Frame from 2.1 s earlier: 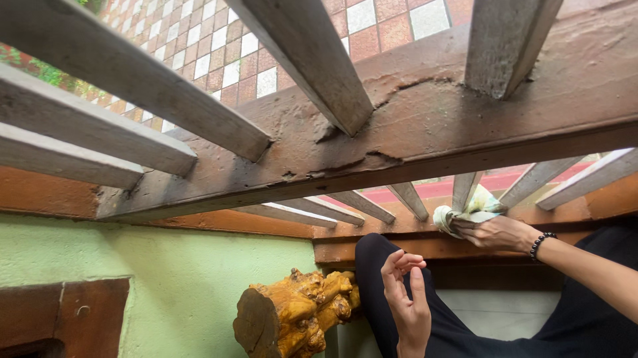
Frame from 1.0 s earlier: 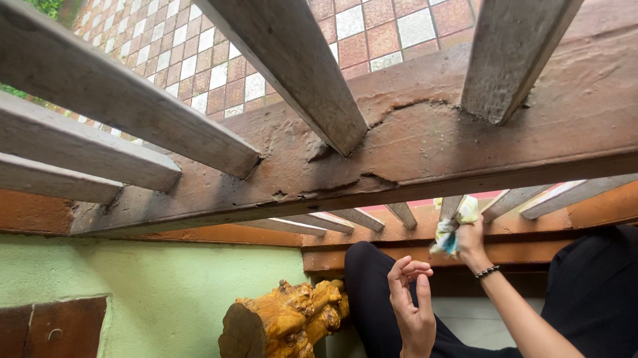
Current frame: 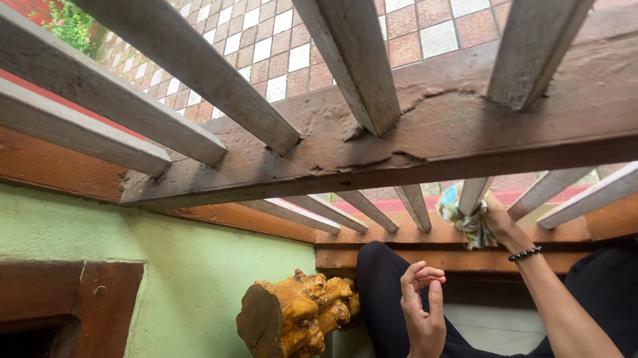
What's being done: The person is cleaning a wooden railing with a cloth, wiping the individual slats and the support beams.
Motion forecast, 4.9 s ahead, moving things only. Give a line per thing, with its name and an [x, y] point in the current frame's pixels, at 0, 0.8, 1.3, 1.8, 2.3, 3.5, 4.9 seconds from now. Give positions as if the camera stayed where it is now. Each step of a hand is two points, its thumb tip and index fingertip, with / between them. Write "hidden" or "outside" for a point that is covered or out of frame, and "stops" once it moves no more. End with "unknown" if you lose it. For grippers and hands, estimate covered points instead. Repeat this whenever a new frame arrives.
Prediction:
floral patterned cloth: [467, 217] [484, 216] [437, 205] [424, 200] [397, 199] [414, 211] [411, 221]
left hand: [435, 283]/[426, 265] [463, 279]/[435, 247] [383, 237]/[364, 212] [384, 193]/[381, 175] [366, 183]/[371, 185] [408, 211]/[383, 191] [386, 221]/[402, 211]
right hand: [476, 193]/[462, 201] [492, 228]/[484, 222] [455, 234]/[463, 206] [419, 214]/[410, 206] [398, 191]/[394, 185] [414, 212]/[402, 209] [398, 245]/[394, 226]

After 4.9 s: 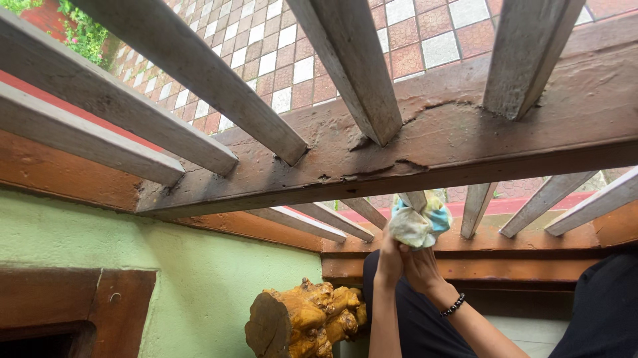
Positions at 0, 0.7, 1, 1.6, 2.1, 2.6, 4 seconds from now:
floral patterned cloth: [419, 223] [428, 223] [427, 224] [433, 230] [420, 228] [419, 217] [428, 236]
left hand: [393, 223]/[409, 213] [420, 233]/[422, 230] [421, 236]/[422, 235] [421, 233]/[426, 222] [421, 239]/[422, 231] [419, 229]/[420, 215] [400, 246]/[399, 237]
right hand: [405, 247]/[401, 228] [425, 232]/[415, 228] [435, 232]/[425, 232] [443, 223]/[426, 223] [437, 216]/[424, 217] [439, 205]/[419, 211] [443, 251]/[441, 239]

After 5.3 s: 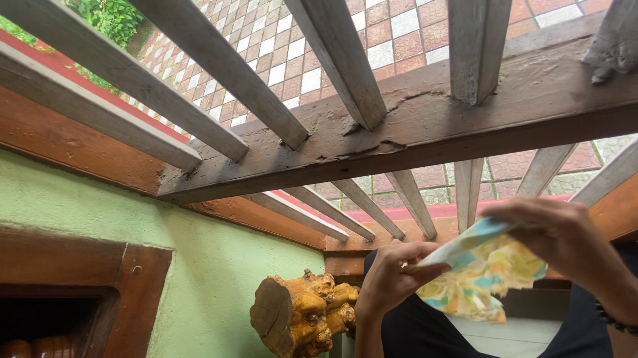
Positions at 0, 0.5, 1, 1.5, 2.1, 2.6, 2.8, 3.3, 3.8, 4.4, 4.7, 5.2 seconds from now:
floral patterned cloth: [478, 266] [522, 233] [516, 277] [460, 293] [461, 264] [445, 279] [440, 283] [466, 286] [488, 263] [476, 276] [488, 274] [483, 267]
left hand: [447, 270]/[446, 251] [416, 249]/[416, 243] [400, 259]/[405, 248] [445, 266]/[447, 252] [431, 264]/[437, 247] [407, 253]/[410, 232] [403, 246]/[404, 232] [461, 290]/[466, 276] [454, 262]/[424, 225] [466, 261]/[448, 228] [477, 267]/[466, 232] [474, 269]/[471, 241]
right hand: [494, 231]/[482, 214] [592, 213]/[580, 201] [581, 234]/[571, 222] [491, 313]/[476, 300] [444, 307]/[435, 294] [462, 313]/[450, 295] [460, 335]/[447, 323] [482, 281]/[473, 268] [502, 270]/[492, 255] [491, 280]/[485, 261] [492, 281]/[487, 258] [494, 280]/[499, 270]

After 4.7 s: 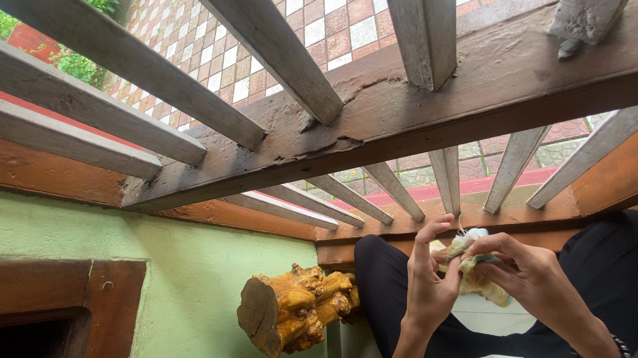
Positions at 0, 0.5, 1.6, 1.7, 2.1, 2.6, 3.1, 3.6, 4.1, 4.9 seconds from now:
floral patterned cloth: [474, 264] [468, 257] [463, 273] [465, 271] [477, 267] [522, 229] [519, 232] [494, 239] [466, 248] [464, 284]
left hand: [461, 258]/[447, 223] [458, 260]/[453, 232] [465, 263]/[457, 242] [469, 264]/[460, 244] [469, 269]/[468, 254] [433, 270]/[443, 264] [411, 260]/[406, 255] [382, 251]/[375, 246] [442, 253]/[447, 244] [439, 267]/[429, 251]
right hand: [478, 269]/[473, 246] [481, 268]/[485, 257] [478, 276]/[471, 256] [477, 272]/[473, 252] [492, 259]/[489, 243] [609, 211]/[599, 209] [613, 206]/[608, 203] [616, 223]/[604, 217] [482, 262]/[488, 245] [485, 276]/[476, 253]

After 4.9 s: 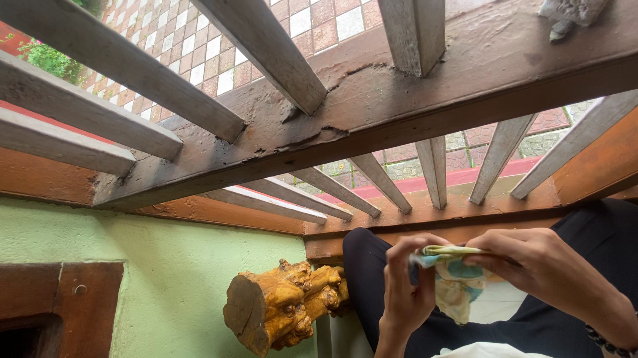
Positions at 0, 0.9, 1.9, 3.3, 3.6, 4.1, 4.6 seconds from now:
floral patterned cloth: [454, 276] [448, 265] [493, 285] [386, 243] [360, 224] [299, 182] [302, 182]
left hand: [429, 260]/[418, 245] [385, 240]/[432, 224] [478, 314]/[482, 286] [325, 265]/[360, 227] [346, 238]/[340, 216] [284, 193]/[267, 184] [274, 204]/[262, 189]
right hand: [474, 268]/[465, 245] outside/[472, 356] [505, 259]/[498, 263] [396, 236]/[393, 227] [371, 230]/[376, 226] [332, 173]/[336, 163] [282, 175]/[297, 160]

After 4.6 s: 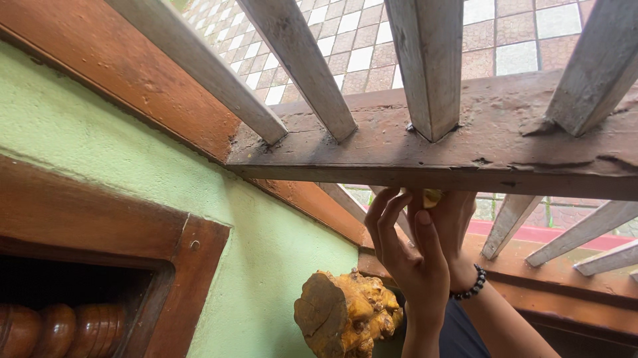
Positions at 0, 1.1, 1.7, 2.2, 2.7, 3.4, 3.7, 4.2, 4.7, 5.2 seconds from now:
floral patterned cloth: [432, 198] [440, 217] [442, 234] [447, 247] [440, 244] [450, 244] [446, 247] [446, 241] [443, 252] [437, 219]
left hand: [422, 214]/[408, 194] [437, 260]/[426, 250] [429, 261]/[419, 253] [430, 259]/[417, 250] [431, 260]/[411, 247] [431, 260]/[408, 248] [431, 259]/[409, 247] [431, 261]/[409, 249] [429, 265]/[408, 253] [428, 260]/[408, 247]
right hand: [410, 184]/[433, 173] [421, 215]/[433, 204] [433, 239]/[438, 230] [443, 253]/[452, 237] [449, 251]/[455, 227] [445, 253]/[465, 234] [447, 252]/[449, 238] [442, 244]/[444, 240] [444, 252]/[446, 246] [420, 216]/[434, 220]

